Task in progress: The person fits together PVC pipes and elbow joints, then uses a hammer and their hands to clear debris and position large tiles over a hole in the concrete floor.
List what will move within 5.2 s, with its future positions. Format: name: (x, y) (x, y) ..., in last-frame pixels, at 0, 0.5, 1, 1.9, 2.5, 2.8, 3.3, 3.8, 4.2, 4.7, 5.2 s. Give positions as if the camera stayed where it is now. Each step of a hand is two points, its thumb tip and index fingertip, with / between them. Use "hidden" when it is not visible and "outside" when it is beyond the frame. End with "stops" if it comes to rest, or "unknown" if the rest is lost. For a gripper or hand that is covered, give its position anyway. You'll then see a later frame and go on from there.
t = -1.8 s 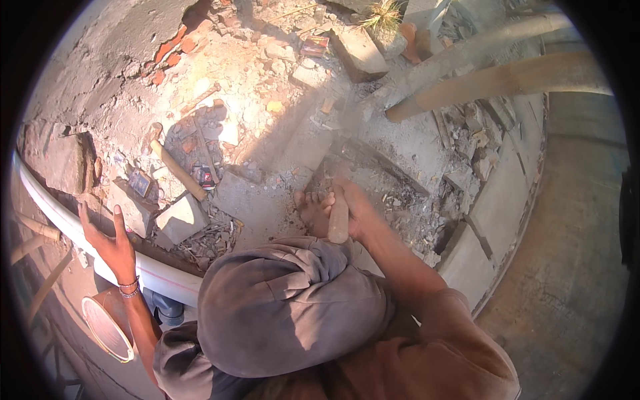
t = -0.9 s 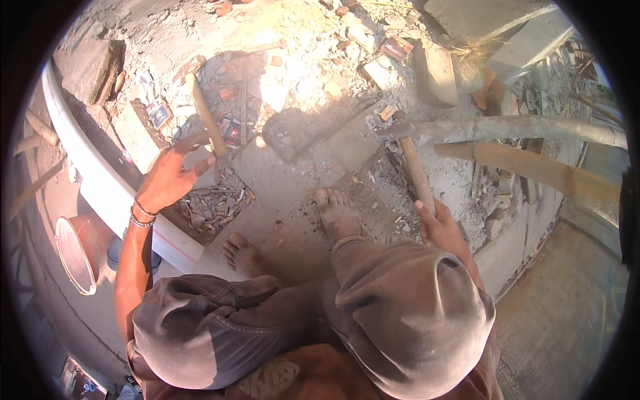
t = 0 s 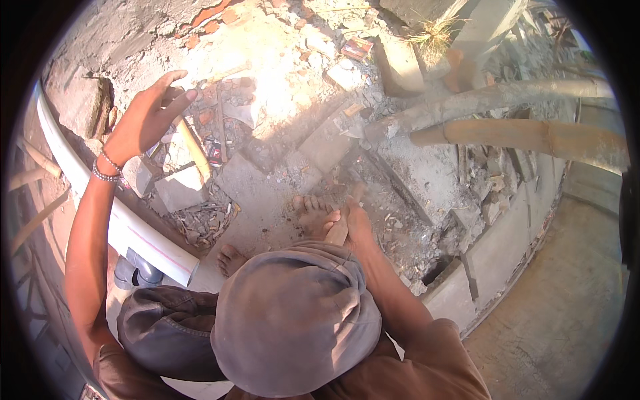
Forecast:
hammer with long dusty wooden handle: (346, 215) (353, 138) (234, 90) (234, 90) (234, 90) (234, 90) (230, 99) (308, 68) (338, 112) (329, 106) (312, 47)
left hand: (190, 97)/(185, 77) (339, 168)/(310, 144) (336, 163)/(317, 136) (332, 174)/(310, 139) (298, 136)/(294, 133) (248, 114)/(224, 103) (238, 123)/(224, 123) (274, 102)/(277, 100) (124, 133)/(144, 114) (125, 142)/(137, 130) (138, 127)/(153, 114)
right hand: (359, 196)/(349, 204) (358, 142)/(348, 154) (333, 150)/(318, 132) (374, 118)/(367, 86) (354, 171)/(350, 166) (308, 141)/(300, 127) (334, 119)/(340, 97) (271, 23)/(273, 43) (335, 119)/(348, 112) (337, 114)/(341, 96) (323, 87)/(335, 71)

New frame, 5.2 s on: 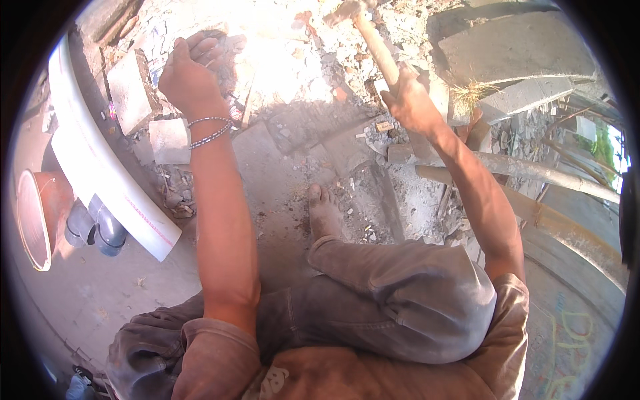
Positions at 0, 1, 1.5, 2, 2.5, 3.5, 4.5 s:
hammer with long dusty wooden handle: (380, 55) (354, 226) (358, 224) (359, 230) (369, 239) (370, 232) (377, 196)
left hand: (178, 44)/(200, 38) outside outside (285, 26)/(277, 27) (254, 39)/(245, 36) (306, 123)/(301, 93) (298, 144)/(299, 128)
right hand: (382, 98)/(394, 88) (365, 215)/(355, 222) (367, 213)/(356, 221) (369, 217)/(359, 225) (376, 228)/(366, 235) (375, 223)/(366, 234) (388, 232)/(398, 219)

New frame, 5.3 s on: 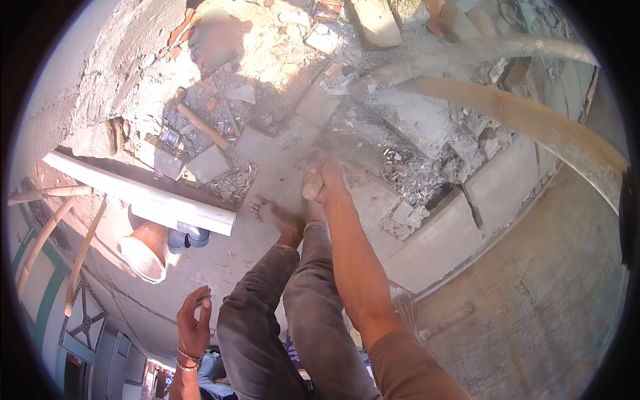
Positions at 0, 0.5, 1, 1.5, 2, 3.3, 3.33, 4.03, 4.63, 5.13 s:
hammer with long dusty wooden handle: (320, 178) (392, 197) (375, 198) (373, 194) (378, 192) (309, 141) (318, 152) (364, 174) stops
left hand: (207, 301)/(206, 290) (215, 316)/(208, 298) (174, 281)/(176, 269) (189, 279)/(193, 266) (194, 272)/(198, 258) (294, 111)/(267, 90) (300, 114)/(272, 92) (314, 120)/(287, 94) (326, 109)/(294, 74) (326, 115)/(294, 83)
right hand: (324, 156)/(317, 160) (393, 183)/(383, 186) (380, 185)/(365, 186) (369, 184)/(354, 185) (369, 183)/(354, 185) (301, 138)/(287, 147) (309, 149)/(299, 157) (291, 129)/(314, 125) (299, 104)/(318, 109) (298, 111)/(316, 115)

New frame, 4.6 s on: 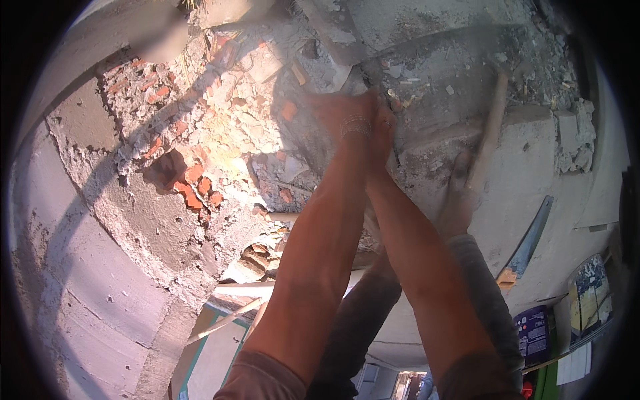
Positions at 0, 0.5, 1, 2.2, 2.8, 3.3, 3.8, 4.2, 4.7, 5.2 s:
rectangular concrete tile: (330, 85) (330, 85) (330, 85) (330, 85) (330, 85) (330, 85) (330, 85) (325, 115) (209, 251) (54, 92)
broken concrete tile chunk: hidden hidden hidden (365, 143) (362, 149) (365, 149) (419, 214) (426, 213) (112, 43) hidden
left hand: (374, 89)/(303, 100) (382, 95)/(316, 104) (379, 91)/(308, 89) (336, 150)/(350, 148) (341, 140)/(355, 141) (357, 142)/(365, 143) (391, 124)/(332, 135) (381, 137)/(332, 129) (262, 250)/(272, 225) (47, 98)/(86, 61)
right hand: (349, 113)/(371, 95) (354, 121)/(375, 104) (354, 123)/(376, 107) (356, 146)/(402, 115) (363, 142)/(407, 118) (362, 150)/(415, 126) (422, 203)/(504, 188) (422, 202)/(509, 171) (134, 58)/outside (438, 289)/(447, 270)

